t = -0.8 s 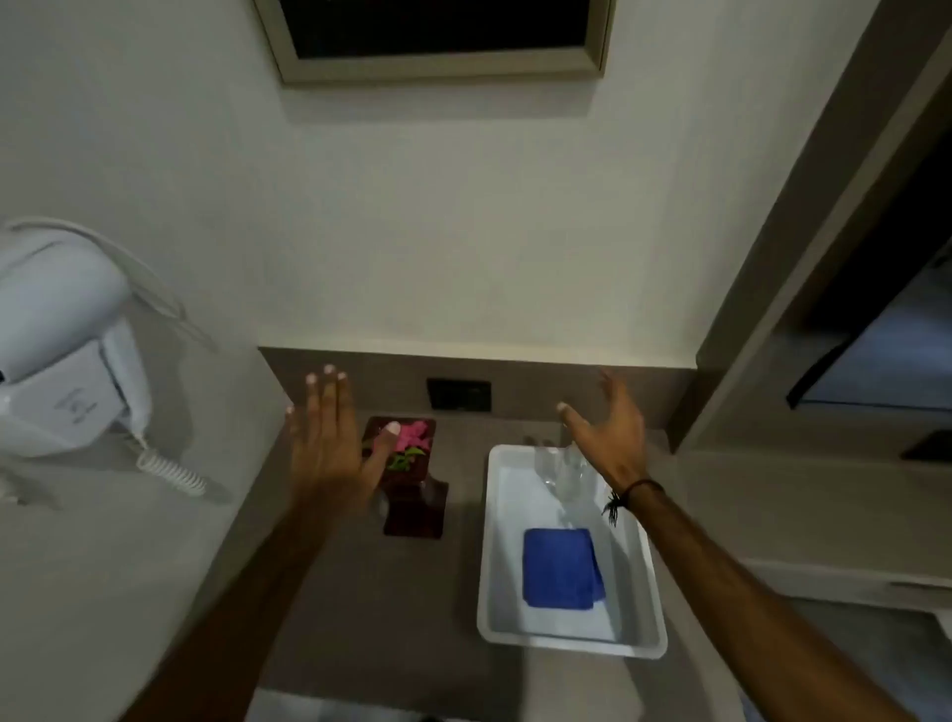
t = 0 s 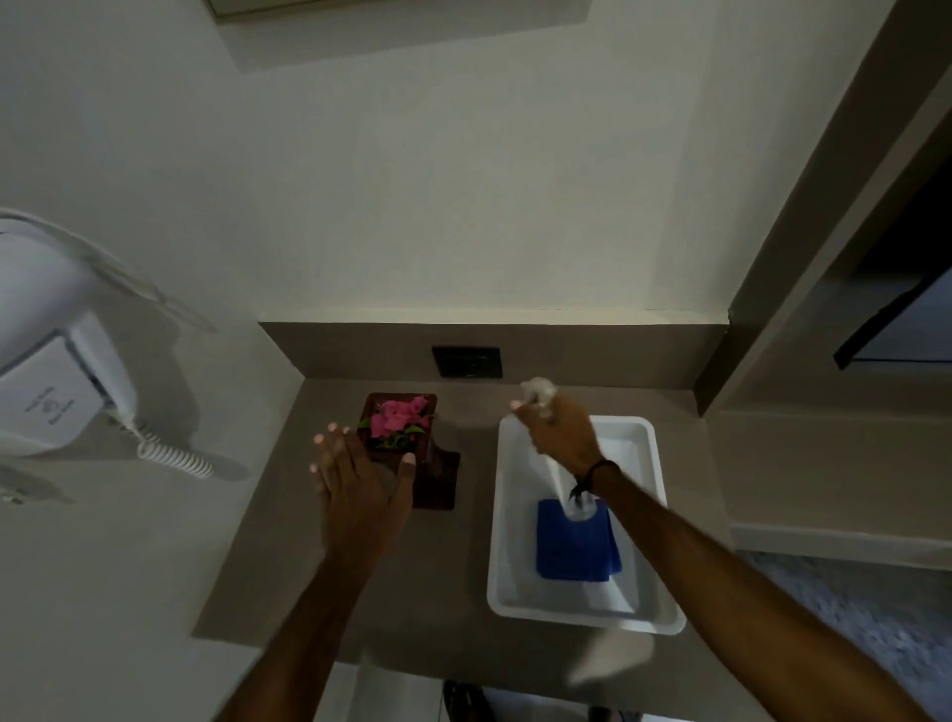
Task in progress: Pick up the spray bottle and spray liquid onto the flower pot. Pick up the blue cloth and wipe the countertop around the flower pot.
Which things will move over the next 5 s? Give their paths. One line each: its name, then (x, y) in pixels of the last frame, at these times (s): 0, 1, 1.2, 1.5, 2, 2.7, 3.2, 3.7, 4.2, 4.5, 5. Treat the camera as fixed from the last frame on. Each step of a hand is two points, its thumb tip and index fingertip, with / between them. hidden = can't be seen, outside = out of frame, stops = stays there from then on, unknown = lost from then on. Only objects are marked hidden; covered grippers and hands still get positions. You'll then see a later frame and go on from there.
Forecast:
clear spray bottle: (559, 454) (584, 424) stops
blue cloth: (576, 542) (576, 542) (576, 542) (567, 539) (551, 508) (449, 468) (441, 464) (441, 463) (446, 472) (445, 472) (474, 456)
right hand: (518, 402)/(524, 417) (576, 386)/(573, 388) (562, 414)/(600, 391) (556, 546)/(594, 509) (530, 501)/(547, 488) (445, 488)/(446, 461) (435, 477)/(434, 453) (445, 472)/(442, 454) (451, 487)/(451, 455) (451, 478)/(453, 461) (487, 453)/(481, 445)

